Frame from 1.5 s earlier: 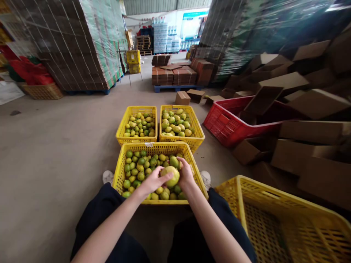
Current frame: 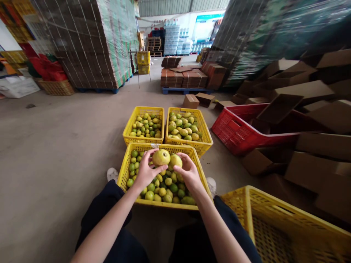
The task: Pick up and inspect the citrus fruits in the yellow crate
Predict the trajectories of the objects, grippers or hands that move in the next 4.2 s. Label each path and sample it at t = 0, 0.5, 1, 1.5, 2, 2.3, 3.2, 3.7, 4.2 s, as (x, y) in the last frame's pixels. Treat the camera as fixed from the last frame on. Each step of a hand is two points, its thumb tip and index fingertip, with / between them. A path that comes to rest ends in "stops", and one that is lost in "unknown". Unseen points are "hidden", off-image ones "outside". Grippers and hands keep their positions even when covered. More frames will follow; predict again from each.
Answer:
large yellow lemon: (161, 158) (163, 160) (162, 159) (156, 156) (146, 160) (149, 166) (157, 172) (163, 173) (174, 164)
small yellow-green lemon: (175, 162) (178, 160) (177, 161) (176, 162) (177, 163) (176, 163) hidden hidden (160, 159)
left hand: (167, 166)/(159, 151) (167, 170)/(162, 152) (166, 168)/(160, 151) (153, 154)/(156, 150) (141, 151)/(151, 151) (149, 154)/(151, 156) (156, 160)/(165, 156) (158, 162)/(165, 159) (161, 158)/(161, 151)
right hand: (174, 167)/(177, 156) (174, 166)/(179, 155) (173, 167)/(178, 156) (175, 165)/(178, 156) (180, 163)/(179, 157) (179, 163)/(178, 158) (167, 168)/(163, 162) (159, 180)/(163, 164) (168, 169)/(175, 156)

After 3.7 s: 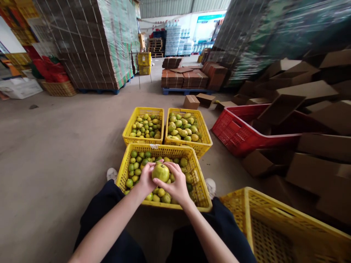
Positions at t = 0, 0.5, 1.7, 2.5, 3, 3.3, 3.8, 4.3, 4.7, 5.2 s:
large yellow lemon: (161, 173) (171, 165) (172, 170) (173, 172) (171, 174) (173, 174) (171, 174) (169, 174) stops
small yellow-green lemon: hidden (157, 159) (151, 165) (149, 164) (150, 165) (151, 165) (149, 164) (150, 164) (150, 168) (151, 168)
left hand: (156, 162)/(162, 160) (157, 158)/(158, 151) (154, 155)/(157, 161) (151, 155)/(155, 158) (152, 155)/(154, 157) (151, 156)/(154, 158) (151, 156)/(155, 158) (151, 154)/(154, 155) (153, 158)/(155, 159) (153, 159)/(155, 160)
right hand: (155, 180)/(160, 165) (165, 170)/(173, 156) (172, 163)/(171, 161) (174, 161)/(170, 164) (170, 163)/(169, 165) (173, 163)/(172, 166) (171, 163)/(170, 166) (170, 164)/(167, 165) (168, 165)/(168, 165) (167, 166)/(167, 166)

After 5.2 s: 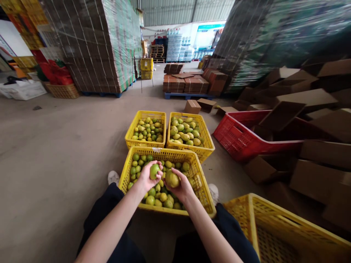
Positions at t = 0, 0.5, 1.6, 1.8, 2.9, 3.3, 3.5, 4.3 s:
large yellow lemon: (172, 179) (169, 183) (184, 175) (186, 177) (184, 177) (182, 175) (184, 177) (181, 177)
right hand: (170, 169)/(170, 170) (167, 172)/(166, 172) (184, 166)/(181, 166) (187, 171)/(184, 168) (184, 167)/(179, 167) (182, 165)/(181, 165) (183, 165)/(178, 167) (179, 166)/(176, 168)

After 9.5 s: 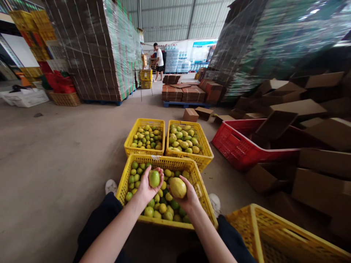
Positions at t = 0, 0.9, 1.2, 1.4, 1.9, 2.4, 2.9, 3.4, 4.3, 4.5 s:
left hand: (153, 167)/(157, 168) (154, 168)/(157, 169) (155, 171)/(156, 173) (154, 172)/(156, 172) (156, 169)/(154, 170) (156, 172)/(160, 172) (156, 169)/(158, 170) (158, 172)/(158, 171) stops

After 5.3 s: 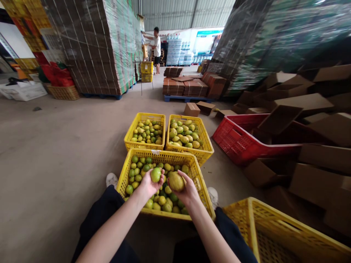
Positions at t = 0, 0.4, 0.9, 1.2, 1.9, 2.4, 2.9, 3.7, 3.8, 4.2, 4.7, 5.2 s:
large yellow lemon: (176, 181) (174, 183) (176, 180) (178, 181) (178, 176) (184, 168) (182, 171) (178, 175) (178, 175) (187, 173) (190, 171) (167, 188)
small yellow-green lemon: (156, 175) (156, 174) (156, 174) (157, 173) (156, 170) (160, 165) (165, 167) (166, 169) (166, 169) (170, 204) hidden hidden
left hand: (156, 169)/(160, 168) (155, 170)/(161, 169) (156, 165)/(159, 168) (156, 165)/(161, 165) (153, 166)/(159, 165) (166, 171)/(159, 160) (168, 175)/(163, 160) (163, 165)/(165, 162) (162, 165)/(165, 162) (177, 204)/(173, 205) (152, 132)/(149, 133) (143, 196)/(141, 195)
right hand: (177, 172)/(177, 173) (177, 174)/(176, 175) (176, 170)/(176, 172) (179, 172)/(175, 172) (181, 170)/(176, 169) (177, 172)/(190, 162) unknown

